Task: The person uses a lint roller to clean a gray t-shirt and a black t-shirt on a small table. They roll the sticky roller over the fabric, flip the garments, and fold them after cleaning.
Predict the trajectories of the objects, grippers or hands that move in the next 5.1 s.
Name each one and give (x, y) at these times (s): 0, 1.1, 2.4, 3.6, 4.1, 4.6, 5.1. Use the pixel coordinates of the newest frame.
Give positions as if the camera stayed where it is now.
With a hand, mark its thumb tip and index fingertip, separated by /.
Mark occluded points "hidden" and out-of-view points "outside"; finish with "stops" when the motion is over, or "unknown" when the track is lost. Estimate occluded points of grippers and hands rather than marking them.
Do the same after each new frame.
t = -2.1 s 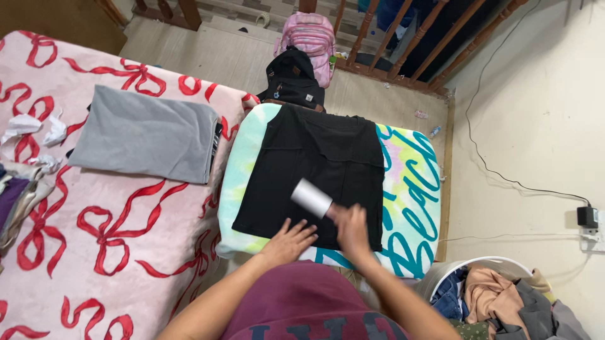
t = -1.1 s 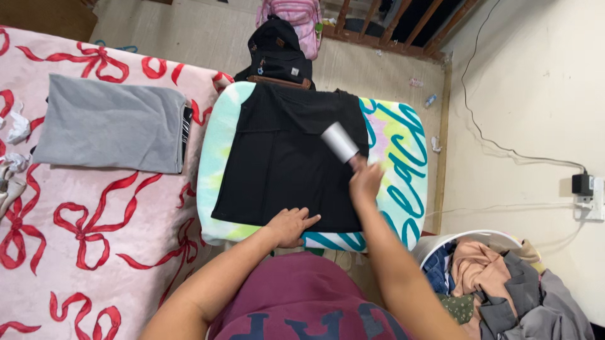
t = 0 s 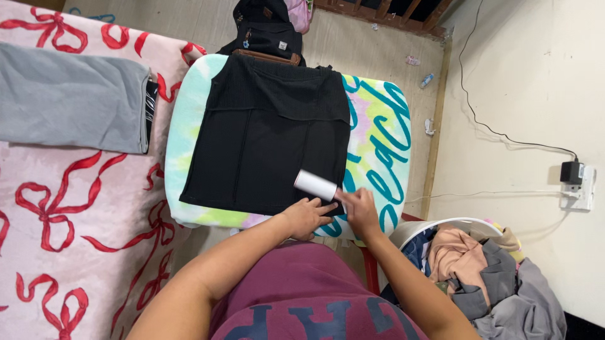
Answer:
lint roller with pink handle: (320, 187) (341, 113) (349, 103) (266, 91) (230, 135) (216, 162) (354, 157)
left hand: (312, 237)/(333, 221) (311, 244)/(335, 219) (286, 223)/(303, 205) (243, 224)/(256, 202) (242, 222)/(255, 210) (236, 226)/(251, 211) (204, 177)/(186, 159)
right hand: (347, 199)/(339, 194) (370, 130)/(361, 129) (363, 129)/(366, 124) (285, 111)/(282, 103) (257, 147)/(251, 139) (245, 169)/(234, 163) (339, 181)/(359, 178)

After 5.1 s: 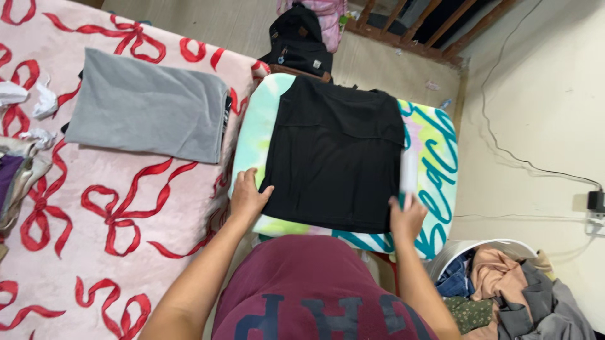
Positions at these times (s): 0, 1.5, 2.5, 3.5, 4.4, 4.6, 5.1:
lint roller with pink handle: (408, 177) (342, 176) (312, 162) (328, 89) (346, 180) (382, 170) (396, 237)
black t-shirt: (333, 156) (340, 163) (335, 165) (322, 165) (338, 164) (332, 167) (341, 166)
left hand: (269, 188)/(254, 170) (292, 189)/(290, 162) (269, 174)/(272, 169) (270, 173)/(270, 171) (266, 173)/(269, 170) (268, 169)/(270, 167) (381, 176)/(395, 170)
right hand: (392, 198)/(411, 196) (362, 201)/(359, 189) (333, 184)/(328, 178) (344, 112)/(341, 104) (364, 208)/(363, 202) (390, 198)/(392, 188) (378, 253)/(393, 258)

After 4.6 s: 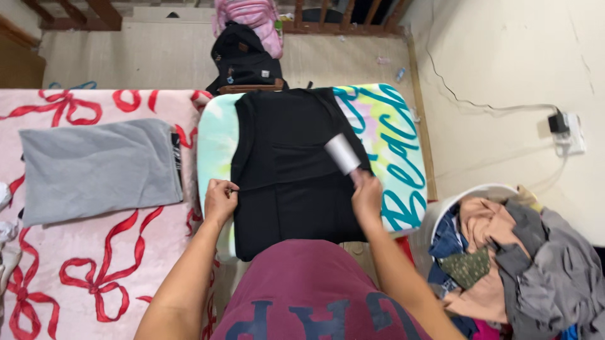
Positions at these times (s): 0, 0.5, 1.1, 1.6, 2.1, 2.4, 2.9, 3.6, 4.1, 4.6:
lint roller with pink handle: (345, 158) (381, 217) (431, 232) (556, 63) (437, 150) (420, 169) (369, 186) (412, 183) (338, 195) (307, 200)
black t-shirt: (295, 170) (300, 168) (316, 193) (331, 106) (310, 157) (313, 162) (306, 157) stops
left hand: (234, 192)/(235, 189) (343, 164)/(355, 154) (315, 135)/(310, 131) (198, 17)/(200, 19) (224, 226)/(225, 222) (240, 247)/(244, 238) (298, 245)/(313, 219) (299, 247)/(314, 220) stops
right hand: (361, 182)/(360, 172) (367, 238)/(385, 238) (411, 261)/(414, 255) (485, 105)/(489, 102) (430, 180)/(428, 174) (415, 197)/(425, 192) (382, 214)/(377, 205) (417, 210)/(420, 199) (358, 215)/(356, 209) (335, 216)/(332, 205)

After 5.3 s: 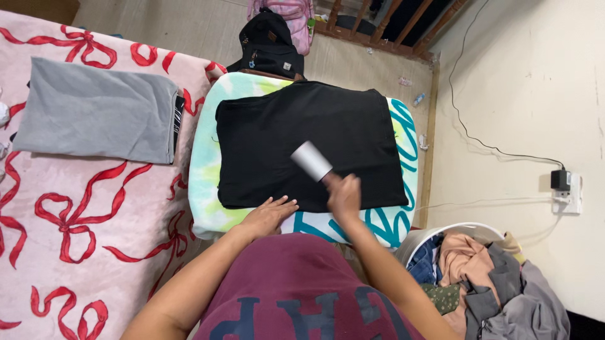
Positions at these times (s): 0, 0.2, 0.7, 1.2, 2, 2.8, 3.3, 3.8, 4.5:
lint roller with pink handle: (314, 163) (374, 126) (353, 130) (272, 187) (294, 122) (242, 170) (241, 119) (298, 95) (377, 117)
left hand: (277, 227)/(296, 206) (278, 227)/(296, 205) (281, 227)/(295, 205) (275, 227)/(282, 208) (262, 216)/(275, 202) (243, 215)/(249, 186) (238, 212)/(248, 187) (236, 206)/(247, 181) (251, 205)/(262, 174)
right hand: (334, 187)/(330, 180) (380, 147)/(383, 142) (365, 151)/(369, 149) (300, 195)/(290, 191) (310, 144)/(308, 136) (276, 169)/(263, 168) (267, 136)/(266, 131) (308, 121)/(308, 112) (372, 138)/(376, 136)

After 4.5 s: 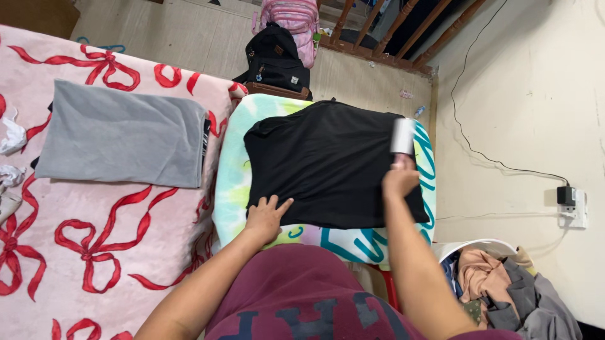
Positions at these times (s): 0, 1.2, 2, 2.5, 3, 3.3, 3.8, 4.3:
lint roller with pink handle: (403, 141) (333, 152) (421, 188) (427, 230) (334, 201) (397, 161) (399, 144) (338, 152)
black t-shirt: (329, 167) (329, 167) (333, 172) (320, 191) stops
left hand: (280, 230)/(291, 199) (277, 220)/(297, 191) (255, 191)/(253, 192) (227, 216)/(221, 211) (304, 237)/(308, 186) (303, 236)/(307, 184) stops
right hand: (398, 162)/(401, 159) (354, 170)/(353, 164) (413, 210)/(424, 213) (412, 255)/(422, 259) (354, 223)/(354, 213) (399, 184)/(402, 181) (409, 163)/(410, 159) (356, 170)/(352, 164)

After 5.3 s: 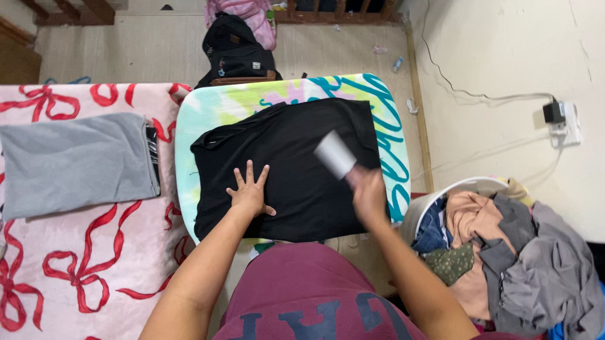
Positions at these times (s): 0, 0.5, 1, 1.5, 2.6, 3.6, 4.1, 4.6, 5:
lint roller with pink handle: (337, 158) (420, 147) (411, 204) (398, 157) (323, 172) (323, 172) (323, 172) (323, 172) hidden
black t-shirt: (288, 170) (288, 170) (282, 174) (283, 180) (245, 199) (289, 148) (274, 178) (273, 182) (276, 161)
left hand: (275, 217)/(268, 165) (330, 180)/(332, 149) (378, 146)/(366, 143) (292, 155)/(297, 153) (189, 212)/(184, 203) (247, 174)/(264, 174) (264, 187)/(277, 167) (218, 209)/(237, 200) (208, 197)/(193, 172)
right hand: (360, 186)/(359, 175) (416, 176)/(421, 167) (407, 229)/(410, 226) (399, 185)/(403, 174) (250, 168)/(246, 170) (319, 131)/(291, 120) (266, 152)/(233, 147) (349, 199)/(351, 198) (339, 171)/(332, 151)

